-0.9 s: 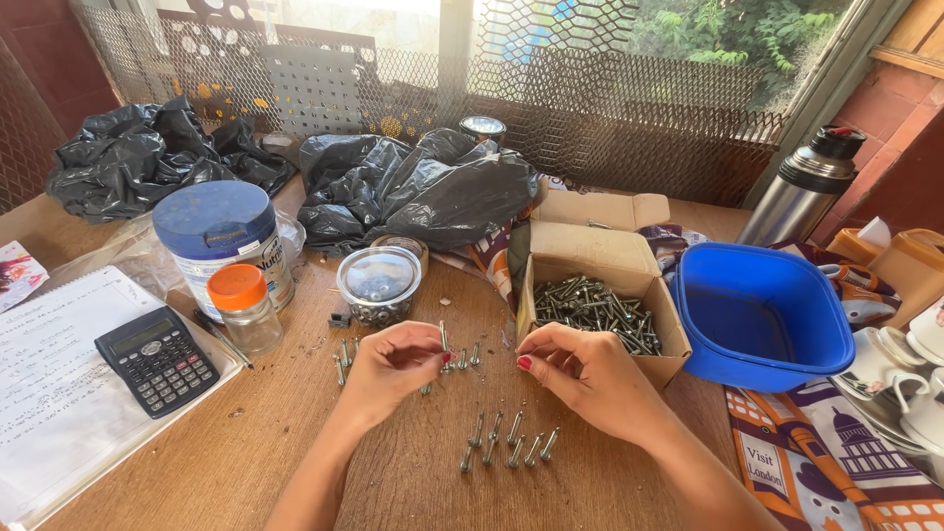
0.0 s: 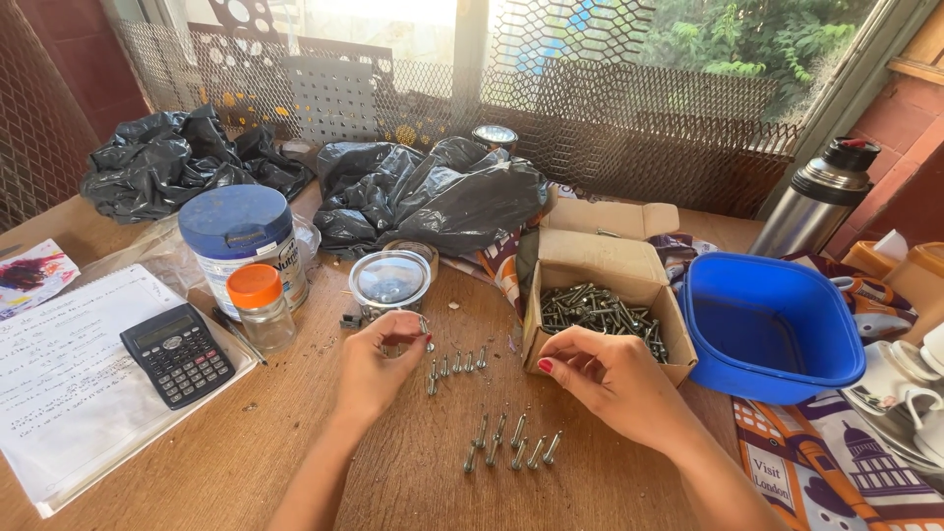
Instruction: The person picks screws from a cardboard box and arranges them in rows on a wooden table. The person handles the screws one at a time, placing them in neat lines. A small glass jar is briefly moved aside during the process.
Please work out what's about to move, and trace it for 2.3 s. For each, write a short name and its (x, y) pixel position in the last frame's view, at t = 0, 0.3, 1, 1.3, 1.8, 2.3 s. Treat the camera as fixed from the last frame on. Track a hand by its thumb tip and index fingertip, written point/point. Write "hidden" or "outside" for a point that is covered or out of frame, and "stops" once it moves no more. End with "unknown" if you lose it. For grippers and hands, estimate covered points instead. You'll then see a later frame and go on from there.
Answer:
silver metal screw: (428, 336) (393, 344) (325, 358) (320, 365) stops
left hand: (423, 345)/(425, 325) (348, 325)/(344, 314) (335, 374)/(331, 362) (308, 357)/(298, 332) (443, 346)/(446, 325) (459, 364)/(459, 347)
right hand: (547, 367)/(541, 366) (563, 351)/(558, 347) (576, 331)/(571, 323) (608, 316)/(606, 318) (601, 345)/(598, 322) (599, 341)/(600, 318)

